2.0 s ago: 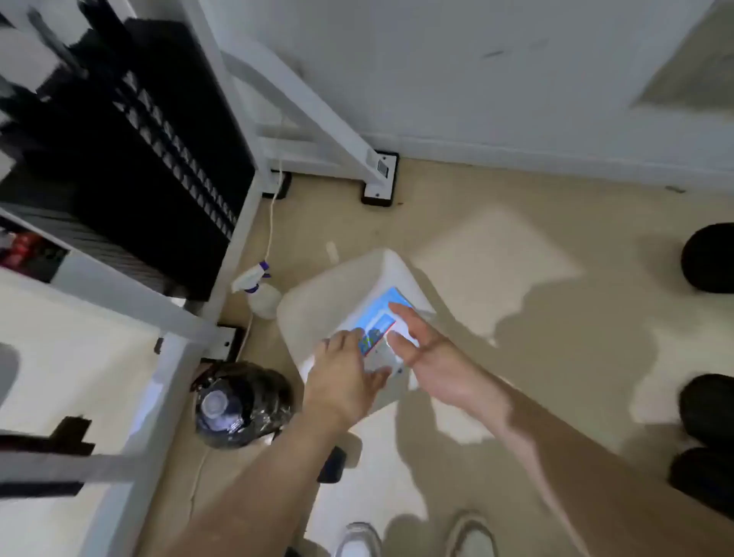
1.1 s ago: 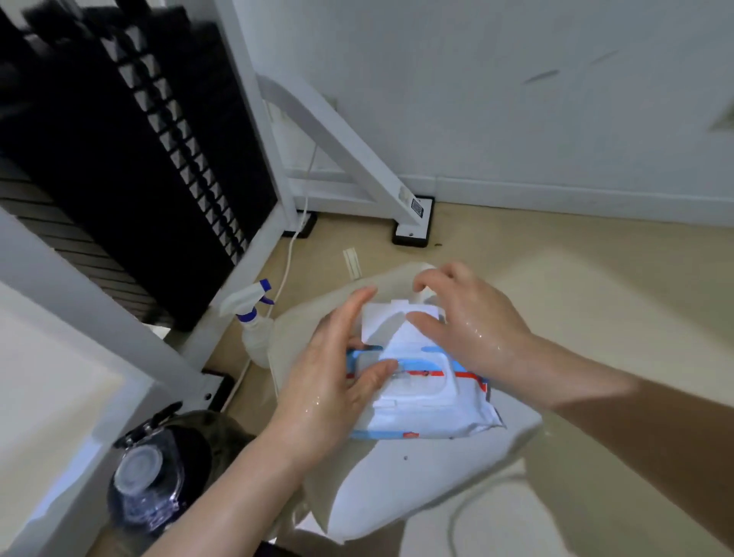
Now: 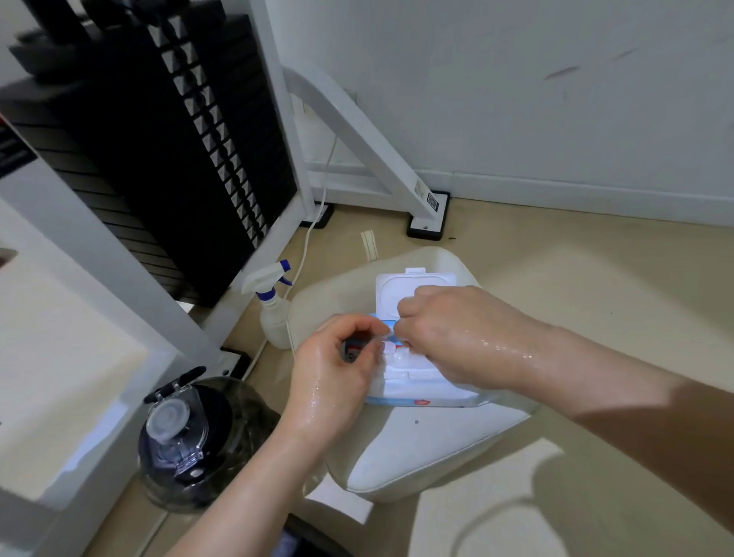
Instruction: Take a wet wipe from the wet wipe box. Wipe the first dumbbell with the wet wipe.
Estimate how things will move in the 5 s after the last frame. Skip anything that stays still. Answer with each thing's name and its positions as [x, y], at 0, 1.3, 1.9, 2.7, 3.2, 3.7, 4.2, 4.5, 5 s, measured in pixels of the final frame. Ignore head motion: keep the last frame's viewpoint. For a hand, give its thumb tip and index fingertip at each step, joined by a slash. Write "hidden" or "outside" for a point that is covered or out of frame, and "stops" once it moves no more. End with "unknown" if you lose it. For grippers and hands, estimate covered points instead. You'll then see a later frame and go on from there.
blue and white wet wipe pack: [415, 368] [431, 365] [429, 363] [427, 360] [415, 344] [426, 353] stops
white wet wipe: hidden [440, 316] [456, 287] [497, 296] [432, 345] [436, 278] [308, 328] [228, 486] outside
left hand: [376, 344]/[387, 335] [406, 346]/[392, 342] [415, 331]/[388, 348] [416, 296]/[394, 238] [423, 382]/[418, 379] [444, 315]/[419, 306] [310, 298]/[316, 287] [206, 435]/[218, 407] [219, 548]/[231, 550]
right hand: [425, 336]/[419, 348] [455, 285]/[447, 291] [495, 286]/[466, 279] [485, 284]/[474, 288] [446, 367]/[446, 373] [464, 272]/[457, 259] [321, 350]/[322, 313] [258, 476]/[259, 477] outside

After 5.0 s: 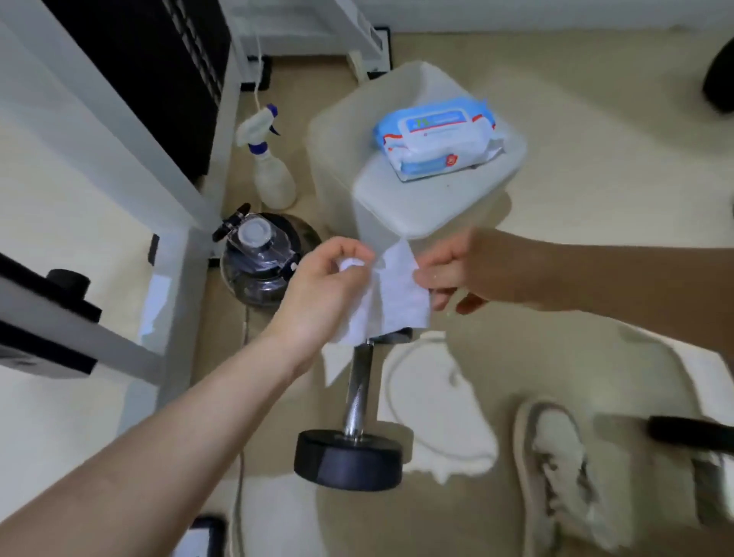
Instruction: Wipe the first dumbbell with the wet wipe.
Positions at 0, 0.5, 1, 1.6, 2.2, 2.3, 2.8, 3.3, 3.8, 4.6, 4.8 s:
white wet wipe: [384, 294] [363, 366] [376, 363] [420, 368] [422, 373] [418, 417] [439, 386] [449, 374] [455, 393] [449, 431] [456, 397]
black dumbbell with dark metal handle: [358, 393] [358, 393] [379, 381] [422, 389] [425, 388] [426, 380] [440, 392] [453, 392] [455, 389] [445, 374] [451, 389]
left hand: [361, 270]/[376, 259] [359, 384]/[363, 379] [420, 495]/[400, 460] [448, 511]/[441, 452] [439, 509]/[443, 456] [440, 508]/[446, 457] [455, 511]/[461, 466] [455, 512]/[478, 470] [462, 518]/[487, 471] [479, 514]/[475, 469] [499, 510]/[503, 474]
right hand: [413, 280]/[434, 292] [363, 380]/[366, 382] [382, 368]/[377, 368] [429, 368]/[423, 373] [426, 376]/[435, 392] [421, 421]/[426, 424] [439, 387]/[447, 398] [460, 374]/[466, 383] [464, 390]/[468, 406] [458, 420]/[449, 427] [474, 392]/[474, 402]

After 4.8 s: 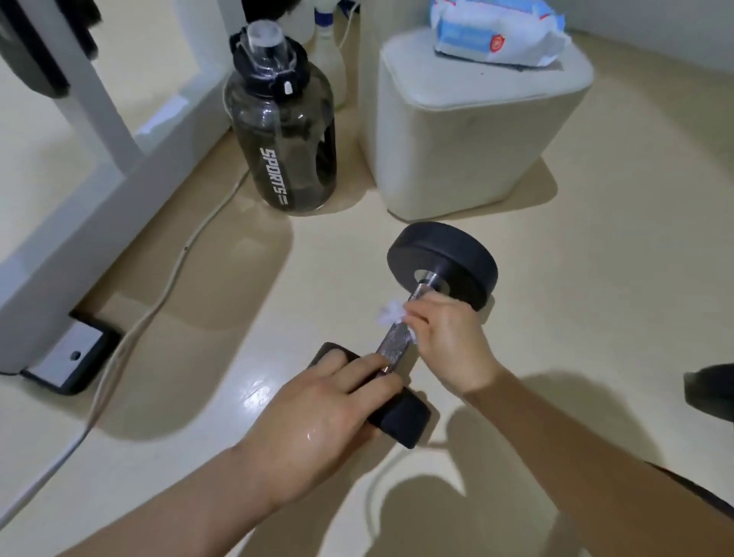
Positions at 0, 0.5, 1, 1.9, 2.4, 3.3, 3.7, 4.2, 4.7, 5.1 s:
white wet wipe: [395, 314] [423, 325] [449, 312] [454, 373] [473, 371] [498, 398] [512, 351] [555, 369] [541, 428] [580, 391]
black dumbbell with dark metal handle: [401, 333] [431, 353] [448, 358] [484, 372] [504, 388] [534, 402] [533, 412] [559, 422] [585, 429] [596, 448]
left hand: [376, 424]/[399, 387] [415, 453]/[443, 415] [425, 456]/[459, 420] [442, 471]/[482, 436] [475, 482]/[508, 466] [506, 504]/[542, 486] [431, 484]/[531, 474] [515, 521]/[579, 503] [555, 541]/[614, 530] outside/[619, 543]
right hand: [416, 316]/[412, 328] [440, 324]/[435, 337] [471, 326]/[462, 332] [472, 366]/[462, 374] [501, 370]/[481, 368] [525, 404]/[510, 408] [539, 364]/[537, 380] [572, 385]/[561, 390] [562, 428]/[560, 437] [568, 384]/[576, 404]

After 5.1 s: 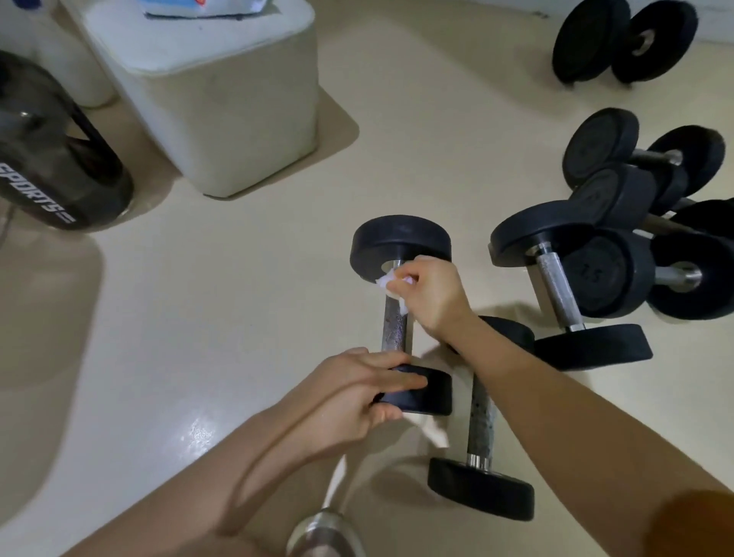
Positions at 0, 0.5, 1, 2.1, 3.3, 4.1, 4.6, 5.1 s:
white wet wipe: [392, 285] [394, 303] [417, 295] [415, 303] [367, 296] [390, 222] [367, 204] [389, 208]
black dumbbell with dark metal handle: [397, 319] [410, 320] [425, 322] [419, 322] [410, 303] [363, 260] [342, 224] [329, 191]
left hand: [404, 410]/[427, 379] [413, 406]/[450, 385] [431, 414]/[460, 392] [390, 382]/[423, 358] [312, 347]/[364, 336] [341, 290]/[331, 224] [304, 227]/[298, 193] [374, 175]/[383, 207]
right hand: [386, 284]/[390, 295] [403, 306]/[404, 318] [426, 297]/[425, 301] [424, 298]/[420, 299] [393, 312]/[375, 327] [401, 243]/[384, 240] [370, 224]/[365, 208] [396, 203]/[380, 214]

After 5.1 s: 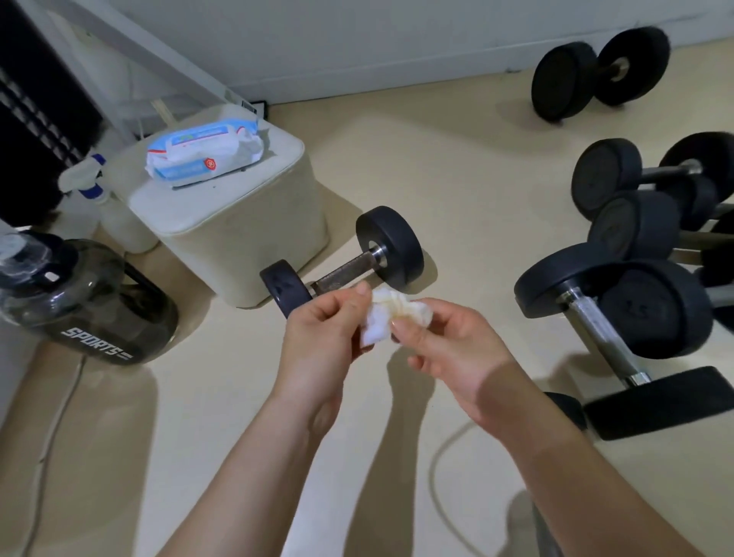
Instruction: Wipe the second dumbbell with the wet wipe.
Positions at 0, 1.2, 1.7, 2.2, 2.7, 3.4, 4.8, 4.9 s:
white wet wipe: [390, 312] [514, 375] [624, 402] [626, 484] [554, 505] [532, 485] [469, 488] [459, 452]
smaller black dumbbell with chrome handle: [553, 482] [553, 482] [553, 482] [553, 482] [545, 498] [536, 504] [473, 499] [466, 496]
left hand: [369, 285]/[385, 309] [500, 351]/[523, 356] [572, 386]/[587, 387] [572, 498]/[579, 500] outside outside outside outside
right hand: [393, 309]/[382, 320] [582, 364]/[542, 356] [648, 409]/[632, 397] [679, 492]/[647, 470] [556, 483]/[557, 484] [547, 491]/[538, 495] [473, 478]/[468, 481] [469, 452]/[461, 452]

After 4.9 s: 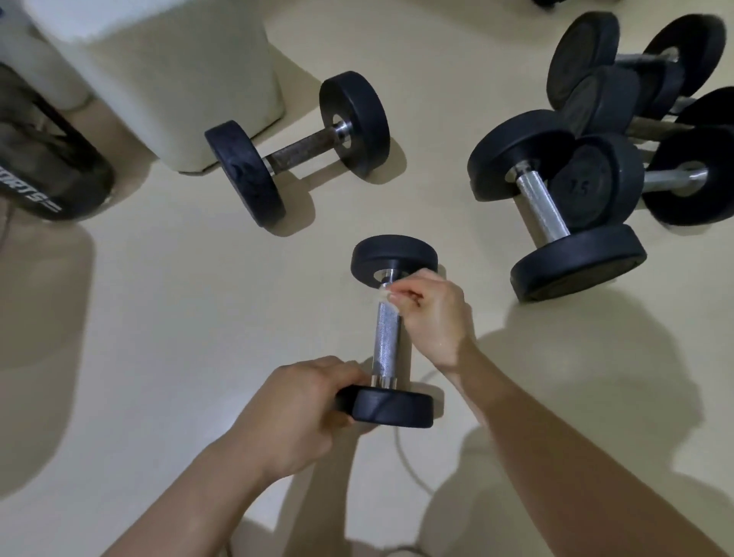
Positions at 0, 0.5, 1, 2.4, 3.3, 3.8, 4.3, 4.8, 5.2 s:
white wet wipe: [387, 296] [354, 360] [332, 309] [288, 311] [220, 290] [221, 297] [200, 340] [208, 307] [227, 265]
smaller black dumbbell with chrome handle: [388, 333] [361, 327] [328, 326] [283, 322] [217, 314] [198, 308] [185, 303] [165, 307] [165, 307]
left hand: [352, 418]/[365, 393] [316, 414]/[311, 393] [331, 414]/[303, 387] [301, 416]/[292, 379] [162, 413]/[191, 359] [149, 386]/[193, 353] [141, 392]/[181, 352] [173, 329]/[179, 316] [225, 263]/[217, 269]
right hand: [395, 296]/[388, 296] [366, 352]/[360, 350] [348, 307]/[336, 304] [295, 302]/[289, 307] [225, 278]/[220, 283] [231, 304]/[221, 307] [213, 325]/[211, 330] [220, 293]/[208, 292] [223, 298]/[195, 266]

